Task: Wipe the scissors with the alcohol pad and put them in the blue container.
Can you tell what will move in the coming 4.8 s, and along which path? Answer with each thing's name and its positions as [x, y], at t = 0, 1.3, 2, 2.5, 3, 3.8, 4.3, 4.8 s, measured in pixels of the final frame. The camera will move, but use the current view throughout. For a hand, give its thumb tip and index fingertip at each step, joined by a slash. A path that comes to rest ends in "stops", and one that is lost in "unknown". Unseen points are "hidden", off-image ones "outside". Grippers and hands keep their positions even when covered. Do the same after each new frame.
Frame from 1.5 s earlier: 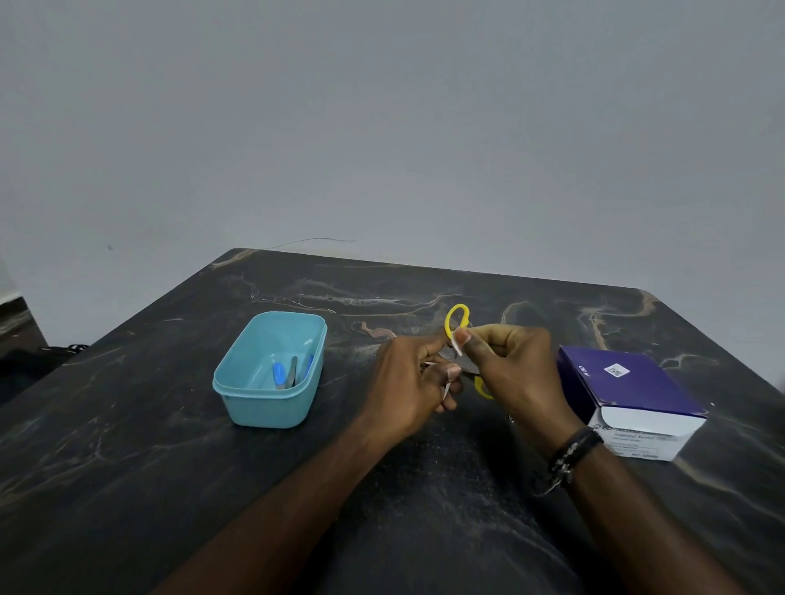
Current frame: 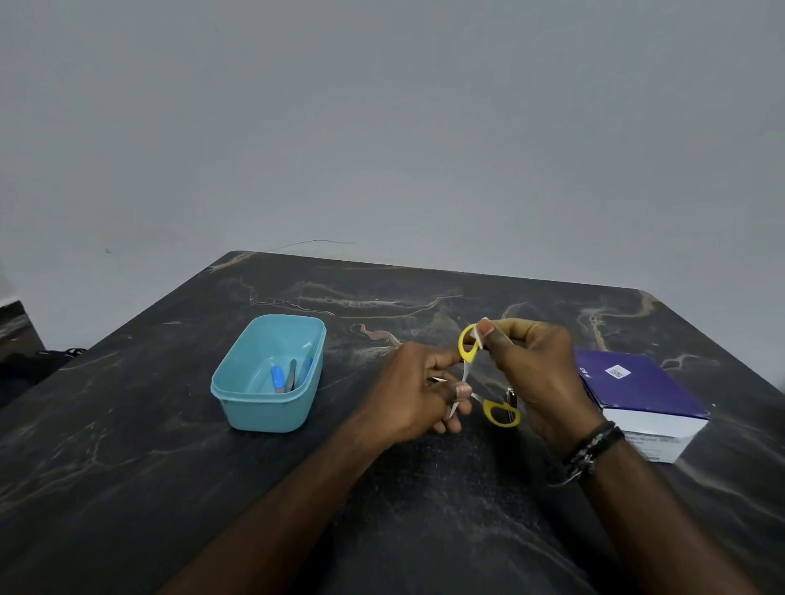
yellow-handled scissors: [472, 385] [430, 328] [411, 323] [420, 338] [424, 343] [438, 359] [407, 337] [439, 361]
white alcohol pad: [478, 335] [462, 334] [431, 367] [441, 360] [440, 369] [444, 362] [433, 371] [446, 364]
left hand: [463, 382]/[467, 346] [431, 331]/[426, 323] [409, 316]/[410, 314] [419, 325]/[419, 324] [424, 334]/[424, 333] [441, 347]/[441, 355] [404, 325]/[408, 329] [439, 347]/[444, 350]
right hand: [480, 317]/[470, 332] [467, 323]/[456, 332] [435, 353]/[429, 365] [445, 346]/[440, 358] [439, 354]/[437, 367] [443, 344]/[444, 364] [432, 352]/[428, 371] [445, 345]/[445, 367]

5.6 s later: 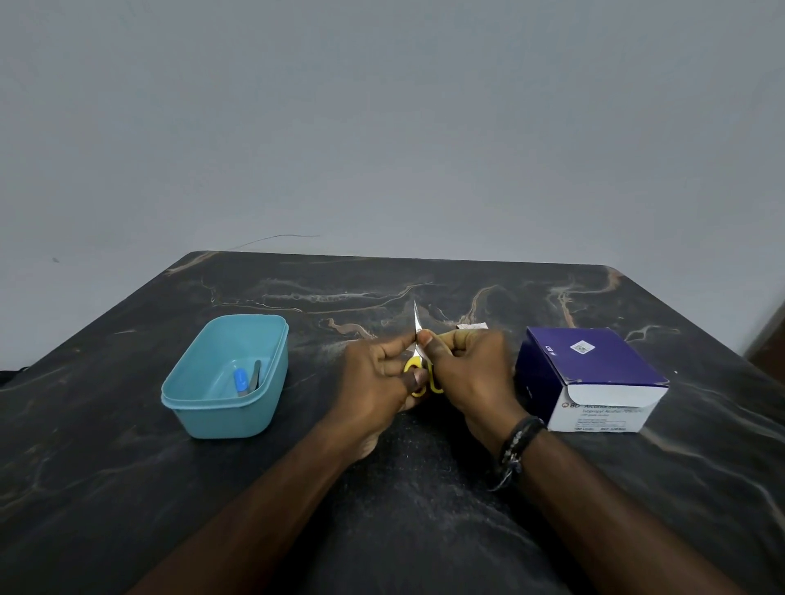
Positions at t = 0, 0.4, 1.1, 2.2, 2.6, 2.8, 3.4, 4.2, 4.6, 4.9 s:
yellow-handled scissors: [420, 353] [427, 352] [429, 353] [441, 362] [436, 357] [444, 363] [446, 366] [391, 291] [244, 321] [237, 382]
white alcohol pad: [421, 345] [425, 337] [423, 323] [441, 308] [431, 315] [444, 303] [449, 301] [477, 279] stops
left hand: [426, 372]/[427, 330] [437, 371]/[434, 327] [438, 373]/[426, 319] [444, 383]/[420, 319] [438, 375]/[416, 315] [449, 383]/[422, 319] [448, 387]/[428, 324] [387, 292]/[391, 293] [247, 305]/[225, 342] [234, 361]/[206, 322]
right hand: [421, 330]/[422, 357] [428, 318]/[423, 339] [428, 319]/[420, 326] [439, 300]/[439, 323] [430, 307]/[429, 329] [444, 297]/[441, 316] [449, 295]/[446, 314] [475, 276]/[466, 294] [474, 273]/[462, 292] [489, 270]/[470, 285]

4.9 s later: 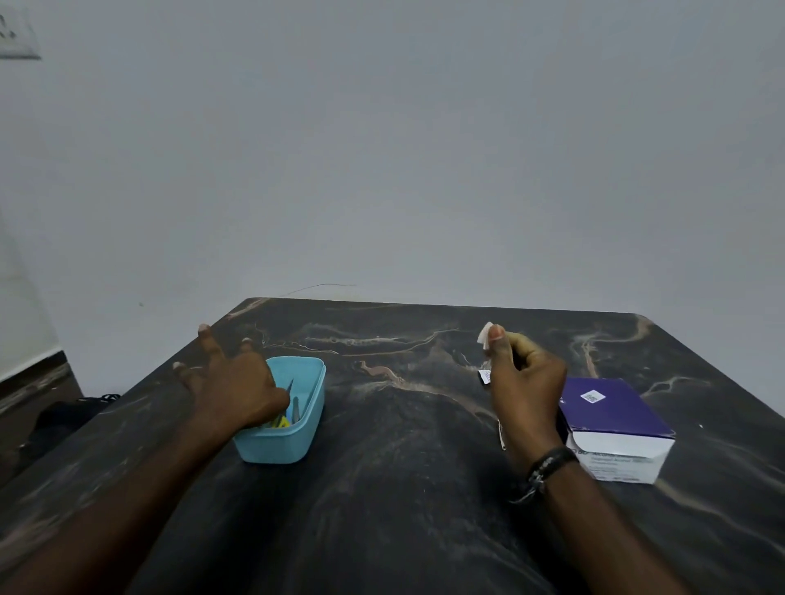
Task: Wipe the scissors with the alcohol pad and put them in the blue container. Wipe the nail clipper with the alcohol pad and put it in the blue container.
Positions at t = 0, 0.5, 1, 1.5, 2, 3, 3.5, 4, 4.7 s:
white alcohol pad: [486, 334] [503, 333] [499, 333] [494, 337] [446, 378] [418, 399] [443, 387] [443, 385] [448, 373]
metal nail clipper: [502, 437] [502, 437] [502, 437] [459, 416] [417, 396] [414, 387] [424, 396] [426, 401] [427, 374]
left hand: [281, 397]/[260, 362] [286, 377]/[273, 383] [489, 417]/[480, 415] [493, 404]/[485, 418] [426, 377]/[420, 379] [421, 378]/[424, 393] [427, 403]/[426, 403] [430, 393]/[439, 400] [426, 381]/[432, 379]
right hand: [498, 324]/[482, 336] [514, 330]/[513, 326] [511, 335]/[505, 319] [506, 339]/[509, 329] [462, 378]/[441, 375] [420, 390]/[417, 404] [444, 374]/[442, 391] [446, 372]/[441, 387] [451, 367]/[444, 361]

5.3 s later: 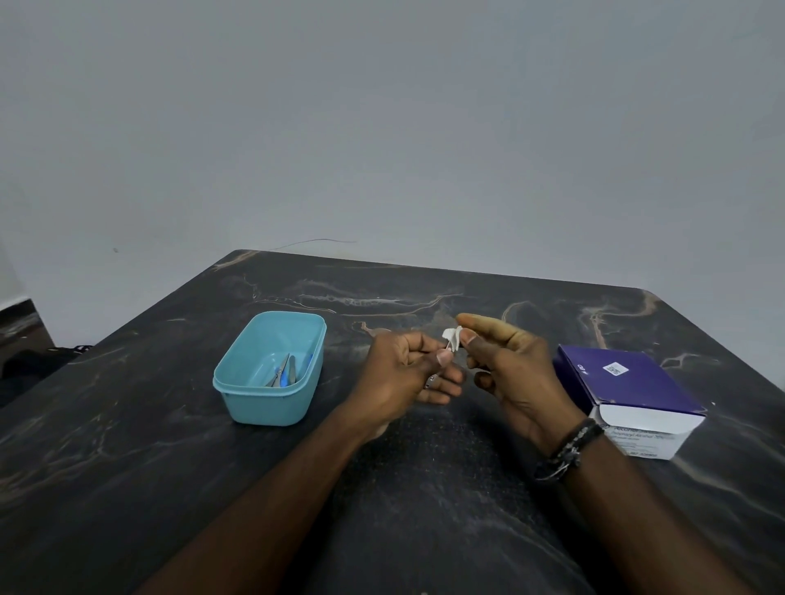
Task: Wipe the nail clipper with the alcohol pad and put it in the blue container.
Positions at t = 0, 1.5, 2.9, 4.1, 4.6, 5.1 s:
metal nail clipper: [442, 361] [453, 358] [457, 353] [449, 351] [457, 350] [457, 347]
right hand: [462, 334]/[456, 320] [458, 324]/[455, 340] [462, 321]/[458, 336] [450, 328]/[446, 346] [461, 322]/[457, 338] [464, 321]/[461, 336]

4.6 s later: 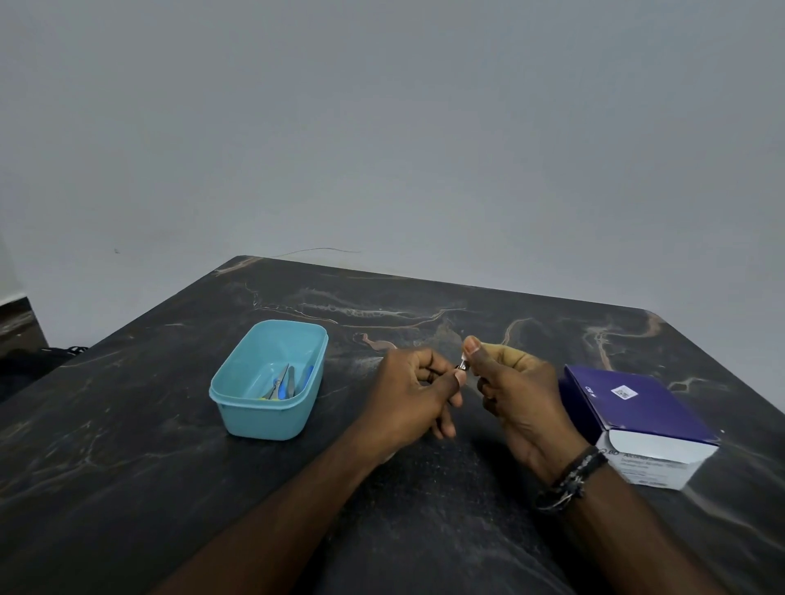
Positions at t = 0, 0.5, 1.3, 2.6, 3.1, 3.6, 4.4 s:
white alcohol pad: [467, 350] [471, 345] [437, 371] [459, 354] [459, 354] [473, 348] [460, 354]
metal nail clipper: [462, 367] [462, 364] [431, 336] [457, 352] [459, 357] [466, 370] [459, 367]
left hand: [462, 369]/[457, 380] [462, 367]/[457, 374] [428, 336]/[438, 340] [453, 360]/[444, 340] [457, 368]/[447, 340] [465, 381]/[460, 354] [461, 381]/[451, 341]
right hand: [467, 338]/[462, 354] [470, 337]/[466, 352] [440, 359]/[433, 374] [464, 347]/[449, 361] [462, 345]/[449, 367] [473, 340]/[466, 360] [460, 345]/[454, 368]

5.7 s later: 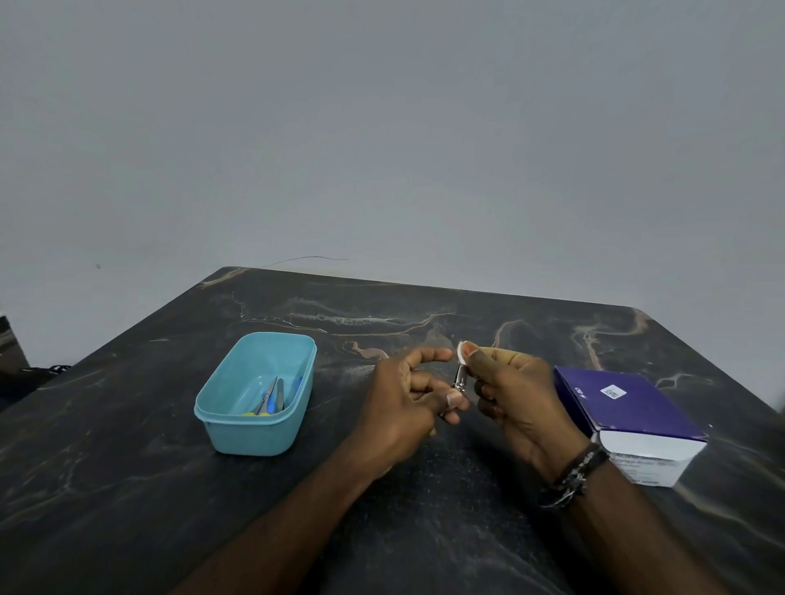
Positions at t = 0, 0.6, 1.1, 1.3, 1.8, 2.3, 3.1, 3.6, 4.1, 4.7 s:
white alcohol pad: [462, 352] [466, 351] [443, 372] [453, 364] [439, 375] [434, 376] [444, 366] [451, 357] [465, 355] [466, 358]
metal nail clipper: [460, 378] [465, 379] [445, 373] [453, 386] [443, 371] [438, 367] [444, 370] [452, 372] [462, 380] [446, 364]
left hand: [461, 391]/[452, 353] [464, 396]/[455, 355] [448, 387]/[446, 327] [455, 389]/[462, 327] [438, 386]/[448, 320] [437, 381]/[441, 315] [443, 379]/[428, 329] [452, 382]/[447, 344] [464, 390]/[462, 347] [433, 364]/[435, 355]
right hand: [462, 346]/[457, 362] [464, 343]/[463, 361] [449, 360]/[442, 387] [460, 351]/[454, 380] [443, 362]/[437, 387] [441, 364]/[433, 388] [445, 355]/[441, 381] [453, 350]/[449, 369] [465, 348]/[461, 362] [463, 352]/[462, 364]

